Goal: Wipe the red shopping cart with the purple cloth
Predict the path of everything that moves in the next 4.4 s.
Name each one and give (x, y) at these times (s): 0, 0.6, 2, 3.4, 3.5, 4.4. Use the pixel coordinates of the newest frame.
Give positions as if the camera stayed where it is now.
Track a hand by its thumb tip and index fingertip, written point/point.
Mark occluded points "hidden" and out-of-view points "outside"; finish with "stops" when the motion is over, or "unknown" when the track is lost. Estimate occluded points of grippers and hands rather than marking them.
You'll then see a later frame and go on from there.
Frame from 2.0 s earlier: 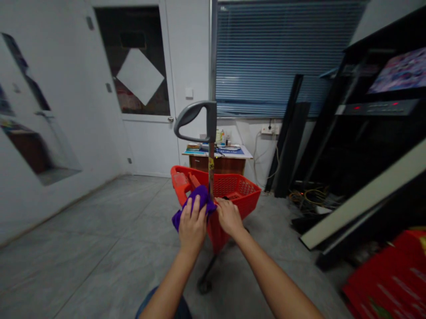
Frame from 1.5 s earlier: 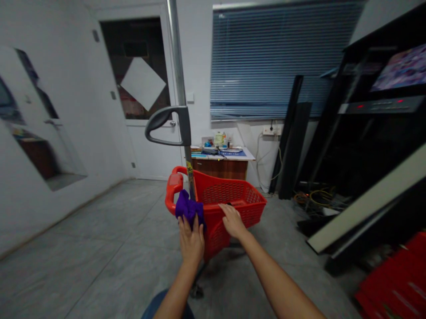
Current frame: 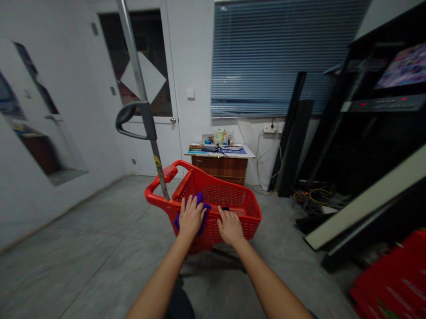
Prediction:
red shopping cart: (210, 209) (207, 207) (205, 207) (203, 203) (203, 203) (208, 206)
purple cloth: (196, 211) (205, 212) (220, 216) (219, 223) (221, 225) (198, 215)
left hand: (204, 208)/(203, 205) (215, 212)/(214, 207) (226, 219)/(226, 213) (223, 225)/(223, 219) (223, 228)/(224, 222) (199, 214)/(201, 209)
right hand: (219, 220)/(219, 207) (234, 221)/(234, 209) (240, 228)/(238, 214) (232, 237)/(230, 226) (232, 239)/(230, 228) (238, 235)/(233, 229)

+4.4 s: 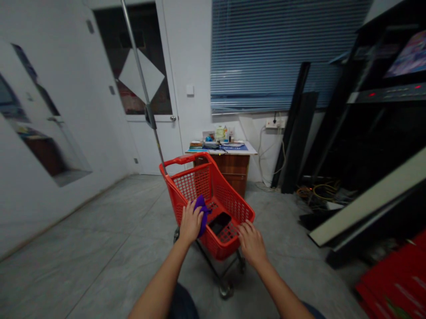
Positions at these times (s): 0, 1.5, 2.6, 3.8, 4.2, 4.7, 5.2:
red shopping cart: (209, 204) (226, 200) (236, 199) (234, 204) (233, 204) (233, 205) (230, 201)
purple cloth: (200, 214) (204, 221) (216, 225) (214, 228) (231, 231) (229, 231) (217, 227)
left hand: (201, 213)/(202, 207) (205, 221)/(207, 216) (218, 218)/(217, 215) (219, 223)/(220, 220) (234, 230)/(234, 225) (234, 230)/(233, 227) (223, 226)/(222, 222)
right hand: (240, 233)/(235, 227) (236, 238)/(232, 228) (236, 238)/(236, 224) (239, 240)/(240, 225) (240, 238)/(240, 225) (238, 239)/(239, 225) (230, 236)/(232, 222)

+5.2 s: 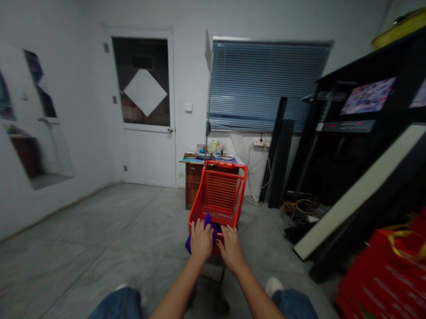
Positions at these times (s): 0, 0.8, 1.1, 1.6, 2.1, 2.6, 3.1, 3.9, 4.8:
red shopping cart: (218, 206) (215, 212) (218, 208) (227, 214) (228, 209) (227, 207) (228, 207) (233, 212) (234, 212)
purple cloth: (205, 230) (189, 233) (207, 241) (195, 237) (190, 224) (192, 223) (206, 228) (206, 220) (196, 222)
left hand: (210, 229)/(210, 226) (189, 225)/(190, 223) (209, 236)/(209, 233) (199, 231)/(199, 231) (192, 217)/(193, 216) (194, 217)/(195, 217) (208, 226)/(207, 221) (210, 218)/(210, 213) (196, 216)/(195, 211)
right hand: (217, 239)/(219, 226) (222, 228)/(219, 226) (220, 230)/(216, 224) (220, 236)/(216, 230) (214, 229)/(212, 222) (213, 223)/(213, 214) (220, 217)/(222, 213) (225, 218)/(226, 210) (222, 218)/(223, 209)

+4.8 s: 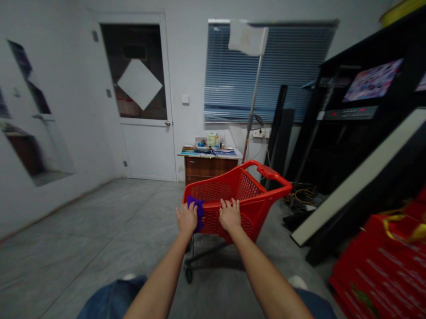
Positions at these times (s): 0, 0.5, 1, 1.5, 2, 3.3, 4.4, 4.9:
purple cloth: (195, 213) (198, 210) (213, 208) (218, 207) (210, 203) (230, 207) (225, 204) (215, 200)
left hand: (195, 206)/(194, 202) (199, 204)/(199, 202) (215, 204)/(214, 200) (219, 204)/(219, 199) (212, 201)/(211, 198) (229, 201)/(230, 198) (225, 197)/(228, 193) (215, 192)/(217, 191)
right hand: (220, 208)/(222, 199) (226, 208)/(231, 198) (226, 210)/(229, 199) (228, 212)/(232, 199) (223, 212)/(227, 200) (243, 208)/(250, 196) (239, 208)/(251, 192) (241, 206)/(251, 191)

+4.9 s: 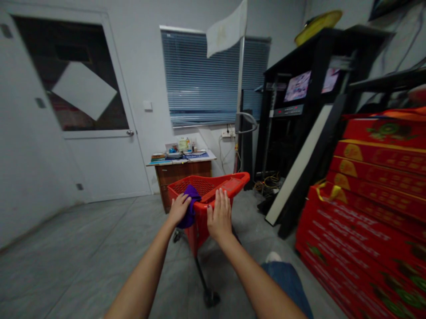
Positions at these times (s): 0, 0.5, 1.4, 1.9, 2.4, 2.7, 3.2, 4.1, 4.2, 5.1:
red shopping cart: (204, 207) (205, 206) (207, 201) (204, 200) (205, 201) (205, 200) (201, 197) stops
purple cloth: (189, 205) (184, 203) (186, 197) (183, 194) (180, 195) (182, 192) (193, 189) (182, 189) (194, 191) (186, 189)
left hand: (188, 197)/(191, 195) (185, 193)/(186, 193) (198, 197)/(197, 191) (190, 192)/(189, 186) (187, 191)/(187, 185) (184, 188)/(184, 183) (194, 189)/(196, 183) (185, 187)/(186, 183) (196, 191)/(197, 185) (188, 187)/(188, 180)
right hand: (211, 205)/(218, 189) (217, 200)/(220, 187) (213, 198)/(217, 185) (207, 199)/(207, 187) (205, 202)/(207, 188) (211, 200)/(213, 186) (208, 203)/(210, 186) (207, 207)/(208, 190) (208, 206)/(209, 190) (216, 203)/(219, 184)

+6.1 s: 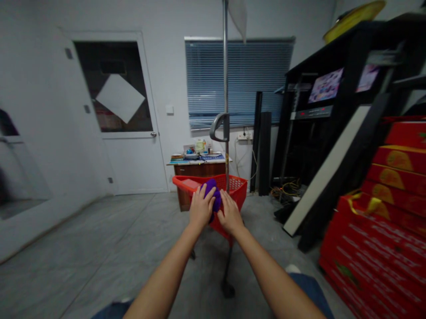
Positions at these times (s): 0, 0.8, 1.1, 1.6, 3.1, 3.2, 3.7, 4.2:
red shopping cart: (216, 200) (216, 201) (218, 202) (217, 201) (212, 213) (212, 213) (207, 214) (206, 214)
purple cloth: (212, 194) (197, 193) (216, 197) (201, 198) (193, 204) (193, 205) (177, 205) (188, 208)
left hand: (213, 198)/(214, 188) (196, 190)/(197, 181) (216, 204)/(219, 192) (200, 197)/(202, 187) (197, 214)/(207, 201) (198, 214)/(206, 201) (184, 207)/(185, 196) (194, 210)/(196, 200)
right hand: (220, 210)/(220, 191) (224, 212)/(223, 195) (235, 196)/(231, 191) (221, 202)/(222, 192) (218, 203)/(214, 202) (219, 206)/(216, 203) (215, 213)/(212, 206) (213, 216)/(213, 207)

